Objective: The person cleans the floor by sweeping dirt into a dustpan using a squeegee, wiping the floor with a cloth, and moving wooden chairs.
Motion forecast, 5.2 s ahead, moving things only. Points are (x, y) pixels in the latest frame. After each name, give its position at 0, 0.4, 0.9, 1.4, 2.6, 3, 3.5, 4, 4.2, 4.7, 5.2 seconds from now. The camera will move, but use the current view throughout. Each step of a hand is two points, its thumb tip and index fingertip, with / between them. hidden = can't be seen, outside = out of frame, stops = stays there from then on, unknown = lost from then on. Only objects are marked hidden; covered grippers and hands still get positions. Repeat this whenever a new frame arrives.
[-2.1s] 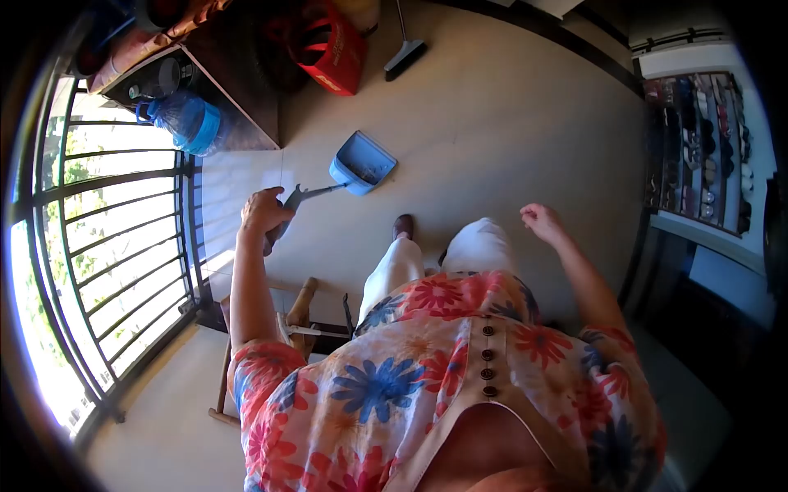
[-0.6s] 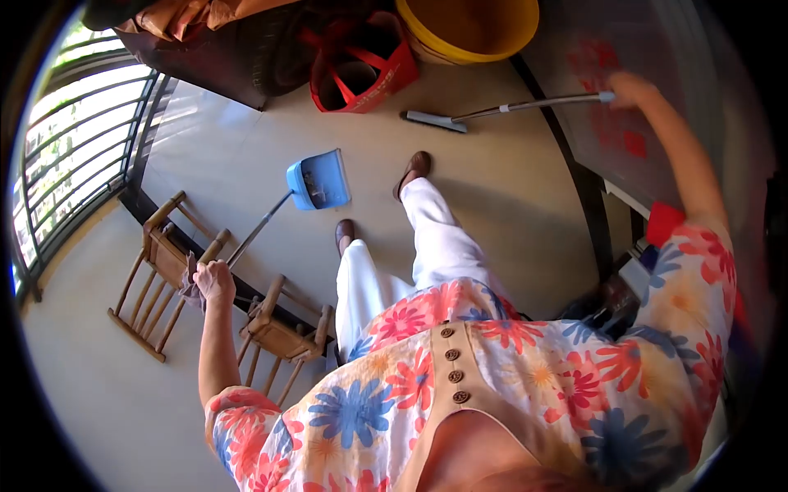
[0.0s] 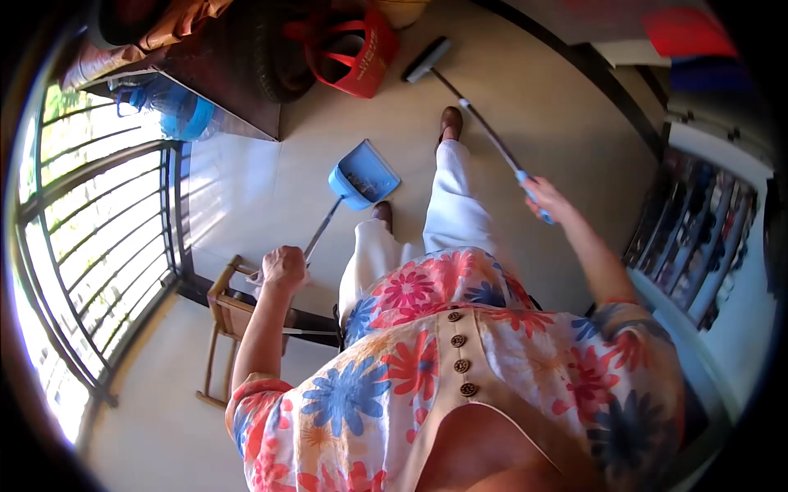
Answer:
blue long-handled dustpan: (363, 176) (377, 198) (414, 228) (410, 229) (397, 218) (386, 209) (371, 200) (382, 199) (397, 205) (437, 246) (448, 260)
blue squeegee broom: (461, 98) (485, 253) (476, 353) (422, 365) (439, 312) (459, 273) (413, 286) (420, 310) (443, 337) (450, 398) (492, 392)
small grey rag: (256, 279) hidden hidden hidden hidden (272, 270) (271, 277) (282, 266) (309, 279) (391, 322) (455, 350)
left hand: (299, 271)/(295, 267) (311, 286)/(303, 278) (324, 279)/(324, 265) (354, 243)/(356, 237) (337, 255)/(338, 236) (308, 265)/(301, 253) (306, 270)/(297, 260) (320, 262)/(314, 250) (345, 279)/(338, 267) (424, 332)/(427, 322) (456, 354)/(472, 325)
right hand: (523, 179)/(523, 187) (507, 315)/(506, 328) (438, 415)/(435, 419) (372, 398)/(371, 402) (383, 364)/(393, 359) (426, 345)/(437, 329) (395, 371)/(407, 354) (389, 374)/(397, 359) (398, 399)/(407, 388) (424, 400)/(428, 396) (462, 421)/(465, 410)

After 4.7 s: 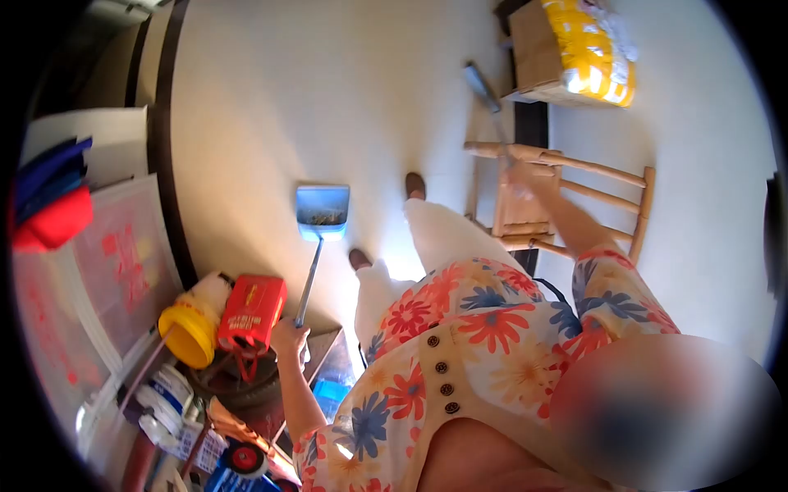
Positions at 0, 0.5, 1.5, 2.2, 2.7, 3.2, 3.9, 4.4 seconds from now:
blue long-handled dustpan: (321, 212) (332, 188) stops
blue squeegee broom: (499, 123) (409, 111) (388, 19) (331, 64) (275, 81) (220, 89) (181, 100) (195, 88)
large pale floor cloth: hidden hidden (587, 15) outside outside (135, 26) (165, 27) (164, 72)
small grey rag: (294, 372) (286, 324) (426, 84) (382, 118) (338, 134) (276, 77) (218, 66) (219, 83)
left hand: (305, 329)/(296, 327) (303, 300)/(276, 285) (399, 54)/(386, 49) (352, 86)/(341, 86) (303, 105)/(291, 105) (250, 74)/(241, 82) (192, 52)/(187, 69) (192, 80)/(189, 91)
right hand: (505, 173)/(503, 162) (479, 166)/(466, 149) (594, 15)/(595, 10) outside outside outside (181, 32)/(183, 44) (182, 50)/(196, 56)

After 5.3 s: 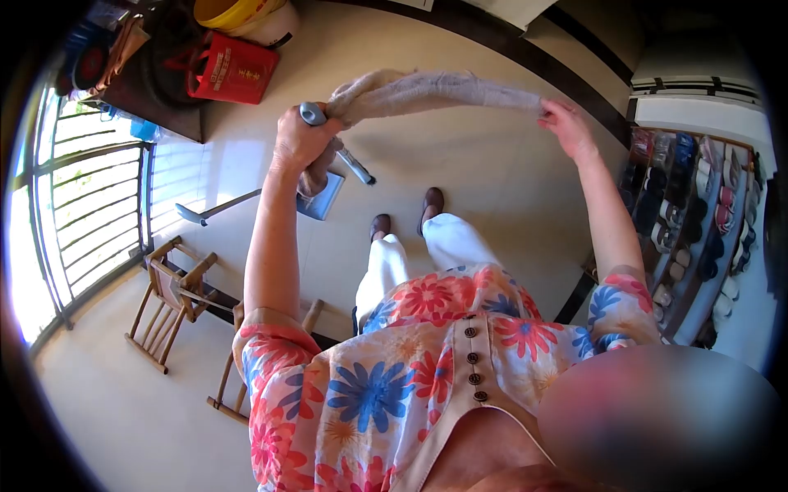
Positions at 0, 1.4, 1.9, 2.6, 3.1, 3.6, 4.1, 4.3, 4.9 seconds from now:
blue squeegee broom: (345, 157) (273, 150) (264, 161) (266, 150) (267, 141) (280, 119) (271, 124) (272, 122) (268, 93)
large pale floor cloth: (431, 91) (297, 128) stops
small grey rag: (316, 172) (293, 210) (284, 215) (286, 199) (285, 184) (301, 160) (286, 168) (286, 167) hidden
left hand: (336, 121)/(330, 115) (285, 181)/(281, 176) (276, 193)/(273, 188) (276, 184)/(273, 181) (275, 168)/(273, 165) (291, 148)/(288, 145) (279, 155)/(277, 150) (279, 153)/(277, 148) (317, 87)/(312, 75)
right hand: (545, 102)/(538, 99) (489, 27)/(486, 27) (548, 53)/(549, 56) (508, 10)/(508, 13) (531, 35)/(531, 39) (529, 11)/(529, 14) (534, 45)/(534, 49) (520, 28)/(521, 32) (412, 29)/(421, 45)

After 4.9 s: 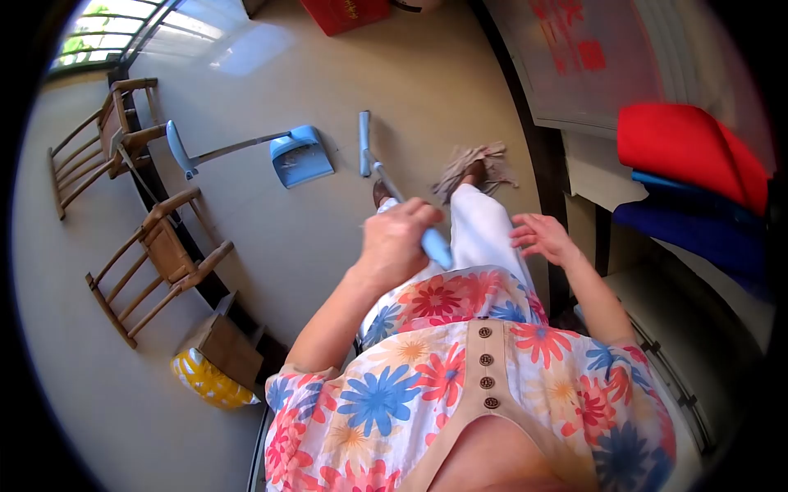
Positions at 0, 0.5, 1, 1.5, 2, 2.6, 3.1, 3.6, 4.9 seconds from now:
blue long-handled dustpan: (300, 156) (300, 156) (294, 153) (297, 156) (295, 179) hidden hidden hidden (307, 171)
blue squeegee broom: (379, 170) (512, 118) (493, 101) (467, 71) (454, 39) hidden hidden hidden (185, 88)
small grey rag: hidden hidden (197, 213) (194, 243) (191, 258) (163, 177) (97, 144) (95, 77) (93, 60)
left hand: (429, 236)/(437, 221) (359, 154)/(366, 119) (194, 167)/(184, 165) (187, 210)/(187, 205) (215, 229)/(219, 223) (165, 160)/(175, 158) (100, 132)/(104, 132) (100, 66)/(104, 66) (102, 50)/(107, 46)
right hand: (526, 215)/(513, 221) (542, 165)/(535, 173) (528, 142)/(525, 153) (505, 87)/(507, 100) (496, 48)/(497, 52) outside outside outside (149, 139)/(153, 147)

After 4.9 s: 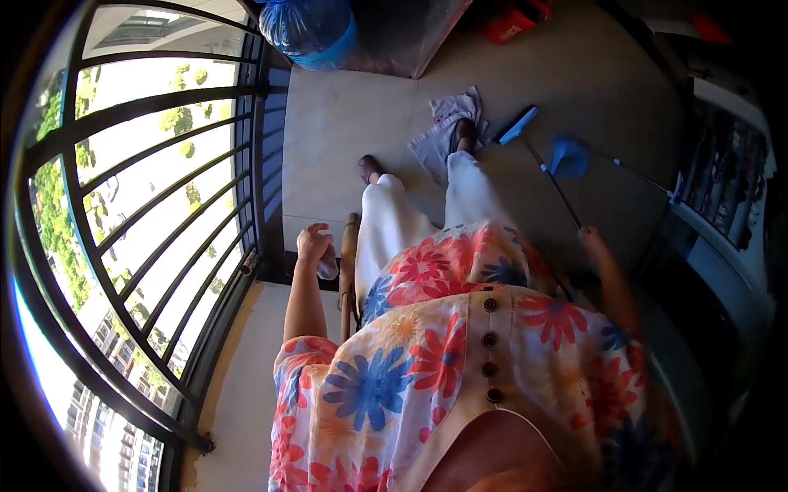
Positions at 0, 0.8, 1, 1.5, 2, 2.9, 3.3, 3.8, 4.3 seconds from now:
blue squeegee broom: (544, 170) (536, 170) (534, 169) (538, 163) (520, 147) (578, 173) (665, 130) (710, 164) (691, 198)
small grey rag: (327, 262) (298, 263) (300, 273) (301, 252) (214, 191) (345, 110) (453, 72) (562, 54) (597, 58)
left hand: (330, 239)/(326, 228) (302, 238)/(300, 225) (302, 253)/(300, 242) (305, 229)/(303, 219) (224, 170)/(226, 163) (368, 96)/(369, 89) (448, 69)/(443, 67) (570, 53)/(562, 49) (602, 62)/(596, 58)
right hand: (579, 226)/(579, 229) (569, 229)/(567, 234) (568, 229)/(567, 232) (573, 230)/(571, 227) (536, 222)/(537, 229) (560, 268)/(556, 270) (668, 189)/(664, 191) (709, 201)/(706, 195) (689, 227)/(688, 223)

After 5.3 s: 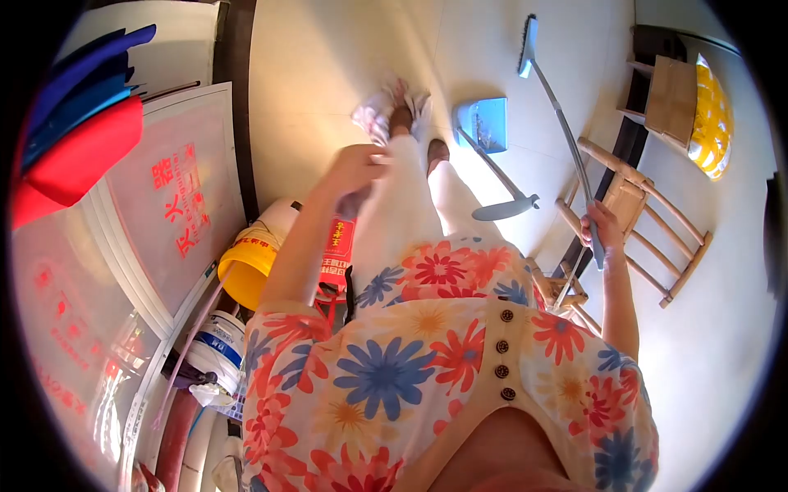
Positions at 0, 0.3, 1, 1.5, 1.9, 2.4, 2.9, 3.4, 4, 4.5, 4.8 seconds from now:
blue long-handled dustpan: (480, 125) (480, 127) (408, 60) (281, 74) (307, 110) (314, 110) (317, 95) (316, 74) (308, 72) stops
blue squeegee broom: (558, 108) (555, 141) (539, 59) outside outside outside outside hidden hidden hidden hidden
small grey rag: (353, 199) (460, 189) (293, 276) (262, 159) (295, 149) (324, 179) (281, 101) (276, 80) outside outside hidden
left hand: (384, 176)/(386, 162) (503, 229)/(498, 208) (329, 225)/(321, 214) (252, 119)/(252, 125) (255, 127)/(256, 135) (284, 148)/(294, 164) (243, 85)/(252, 95) (252, 60)/(263, 71) outside outside unknown
right hand: (591, 204)/(589, 206) (582, 234)/(578, 228) (584, 138)/(586, 143) (575, 35)/(578, 43) (626, 13)/(626, 18) outside outside unknown

